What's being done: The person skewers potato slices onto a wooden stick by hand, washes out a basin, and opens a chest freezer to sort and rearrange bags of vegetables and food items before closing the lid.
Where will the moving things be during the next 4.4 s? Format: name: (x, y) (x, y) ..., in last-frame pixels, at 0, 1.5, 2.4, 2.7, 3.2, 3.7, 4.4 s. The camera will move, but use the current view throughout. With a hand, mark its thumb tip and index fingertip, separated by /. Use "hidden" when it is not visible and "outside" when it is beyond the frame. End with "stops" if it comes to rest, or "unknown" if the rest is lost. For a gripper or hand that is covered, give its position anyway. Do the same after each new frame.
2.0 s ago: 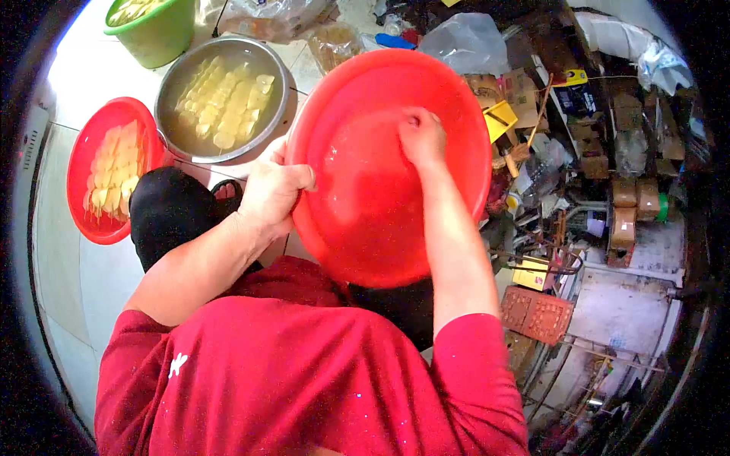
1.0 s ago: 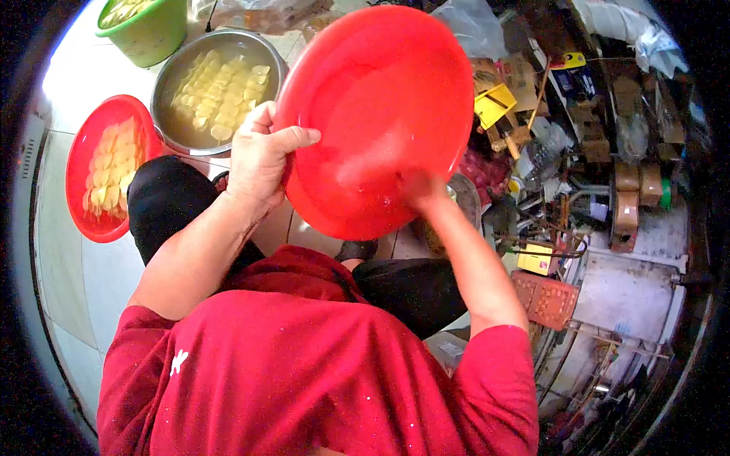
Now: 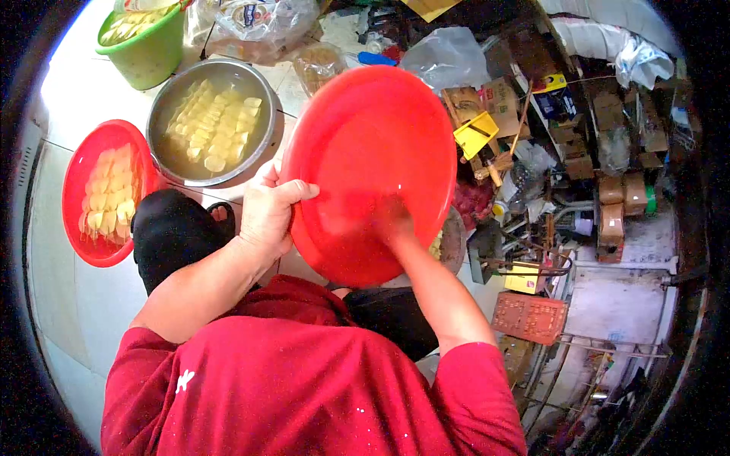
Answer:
empty red plastic basin: (370, 174) (363, 191) (233, 66) (205, 75) (222, 103) (227, 100) (347, 147)
left hand: (315, 186)/(305, 165) (310, 196)/(306, 174) (155, 72)/(151, 69) (177, 64)/(172, 56) (221, 110)/(222, 101) (223, 109)/(222, 103) (275, 171)/(278, 145)
right hand: (373, 214)/(374, 206) (343, 256)/(339, 254) (439, 242)/(434, 234) (417, 255)/(408, 245) (410, 256)/(404, 246) (407, 254)/(401, 242) (441, 228)/(440, 216)

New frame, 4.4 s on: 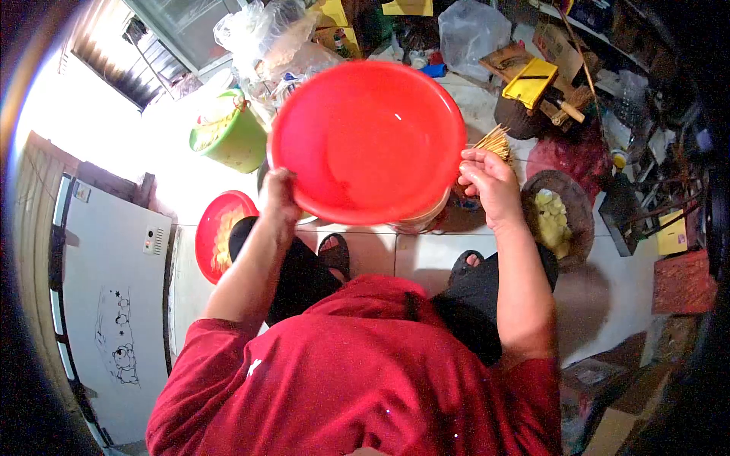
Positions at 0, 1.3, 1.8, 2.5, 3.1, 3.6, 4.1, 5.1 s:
empty red plastic basin: (367, 142) (402, 165) (402, 165) (402, 165) (402, 165) (402, 165) (402, 165) hidden
left hand: (295, 174)/(298, 158) (280, 182)/(268, 160) (255, 195)/(246, 172) (288, 180)/(298, 168) (280, 227)/(290, 211) (74, 133)/(73, 162) unknown
right hand: (461, 167)/(461, 158) (495, 158)/(495, 151) (530, 152)/(533, 148) (380, 143)/(380, 143) (287, 48)/(285, 51) (223, 28)/(247, 65) (279, 30)/(308, 55) unknown

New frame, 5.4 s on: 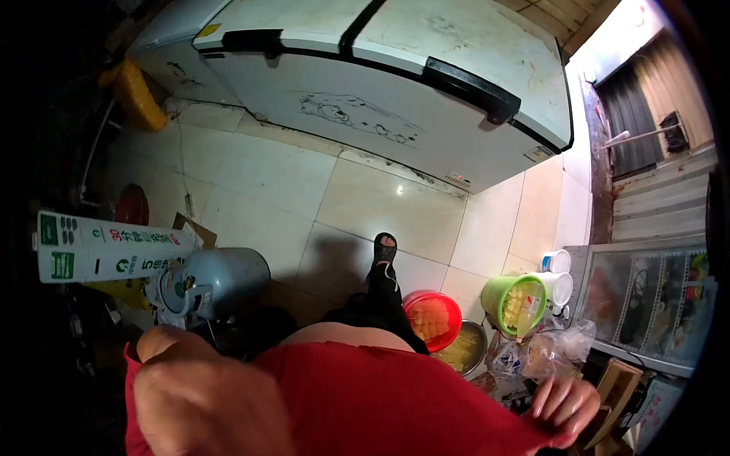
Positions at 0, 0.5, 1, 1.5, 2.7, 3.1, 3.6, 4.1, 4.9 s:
white chest freezer lid with black handle: (468, 59) (468, 59) (468, 59) (452, 22) outside stops
smaller clear bag of green vegetables: hidden hidden hidden hidden (413, 45) (413, 18) outside outside outside
large clear bag of green peppers: hidden hidden hidden hidden (453, 21) (453, 21) (453, 21) (453, 21) (424, 45)
left hand: outside (239, 112)/(242, 107) (364, 103)/(361, 101) (331, 1)/(332, 1) (364, 13)/outside (364, 14)/outside (364, 16)/(356, 2) (364, 16)/(357, 1) (364, 13)/outside
right hand: (559, 443)/(558, 433) (546, 176)/(549, 179) (475, 102)/(472, 102) (496, 62)/(499, 58) (437, 53)/(441, 41) (454, 3)/outside outside outside (436, 65)/(442, 54)

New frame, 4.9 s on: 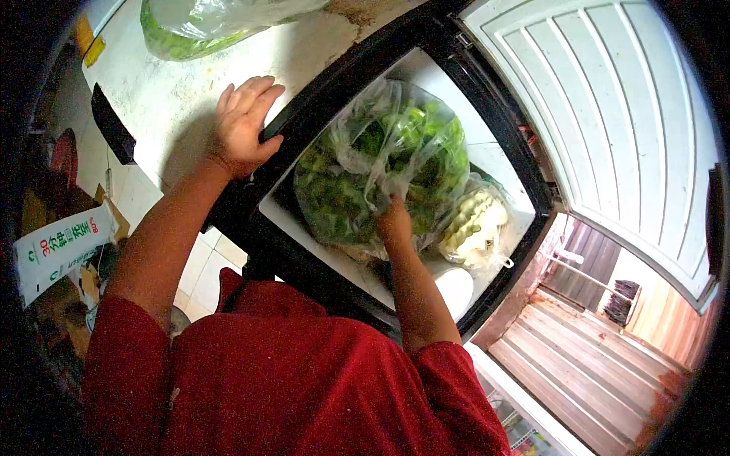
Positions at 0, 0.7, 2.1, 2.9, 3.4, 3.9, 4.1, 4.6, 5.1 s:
large clear bag of green peppers: (382, 165) (385, 166) (394, 184) (350, 141) (185, 58) (167, 108) (176, 116) (207, 91) (207, 91)
left hand: (274, 134)/(281, 86) (274, 132)/(285, 86) (272, 134)/(277, 86) (191, 95)/(217, 73) (75, 52)/(97, 29) (81, 161)/(87, 148) (149, 234)/(150, 227) (259, 200)/(283, 193) (242, 211)/(258, 198)
right hand: (375, 214)/(400, 192) (366, 207)/(372, 198) (509, 247)/(549, 207) unknown

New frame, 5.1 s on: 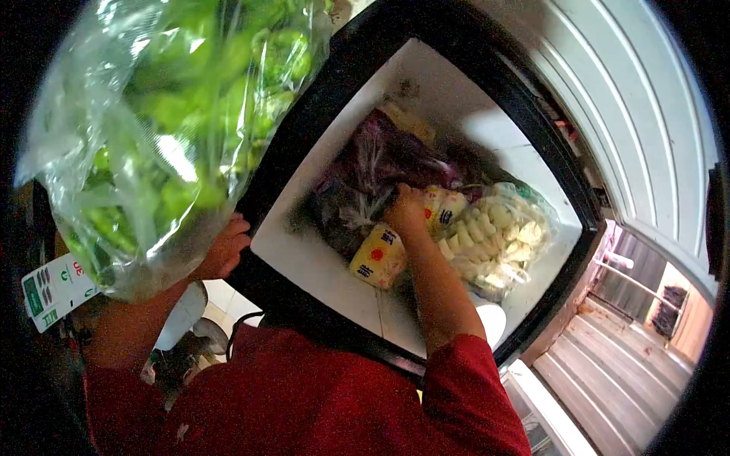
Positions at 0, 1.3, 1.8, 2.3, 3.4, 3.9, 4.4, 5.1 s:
purple plastic bag of eggplants: (394, 157) (366, 147) (364, 200) (360, 201) (371, 169) (399, 176) (396, 187) (375, 156)
left hand: (230, 254)/(244, 241) (231, 259)/(232, 251) (223, 219)/(225, 223) (236, 246)/(233, 244) (212, 270)/(210, 265) (203, 270)/(202, 265) (203, 274)/(202, 268) (219, 273)/(221, 266)
right hand: (390, 212)/(402, 185) (401, 182)/(405, 157) (401, 230)/(432, 194) (369, 264)/(374, 237) (378, 208)/(364, 184) (373, 203)/(368, 184) (413, 153)/(420, 135) (342, 204)/(347, 195)

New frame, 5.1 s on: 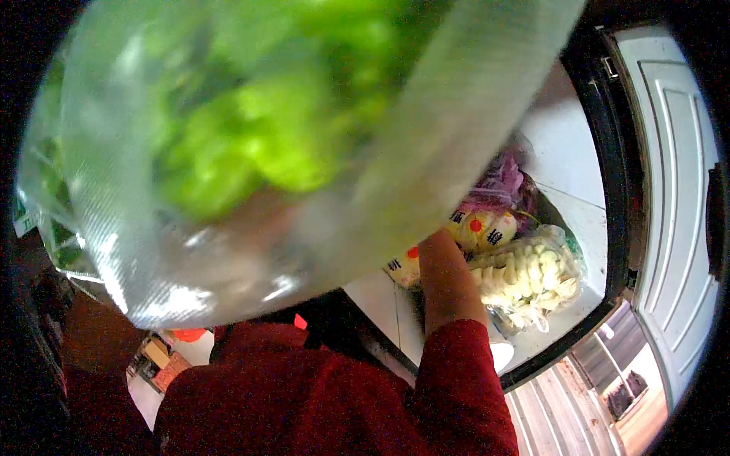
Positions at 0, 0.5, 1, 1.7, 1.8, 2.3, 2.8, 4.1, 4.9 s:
purple plastic bag of eggplants: (498, 182) (498, 182) (498, 182) (501, 202) (516, 220) (513, 340) outside (338, 393) (335, 357)
left hand: (235, 235)/(239, 227) (248, 226)/(258, 218) (255, 240)/(266, 230) (265, 213)/(287, 208) (279, 221)/(284, 223) (277, 218)/(282, 218) (278, 221)/(280, 223) (280, 228)/(287, 227) (283, 233)/(289, 235)
right hand: (389, 182)/(397, 174) (382, 169)/(397, 165) (395, 163)/(397, 161) (539, 237)/(541, 230) (567, 247)/(573, 242) (665, 339)/(664, 364) unknown

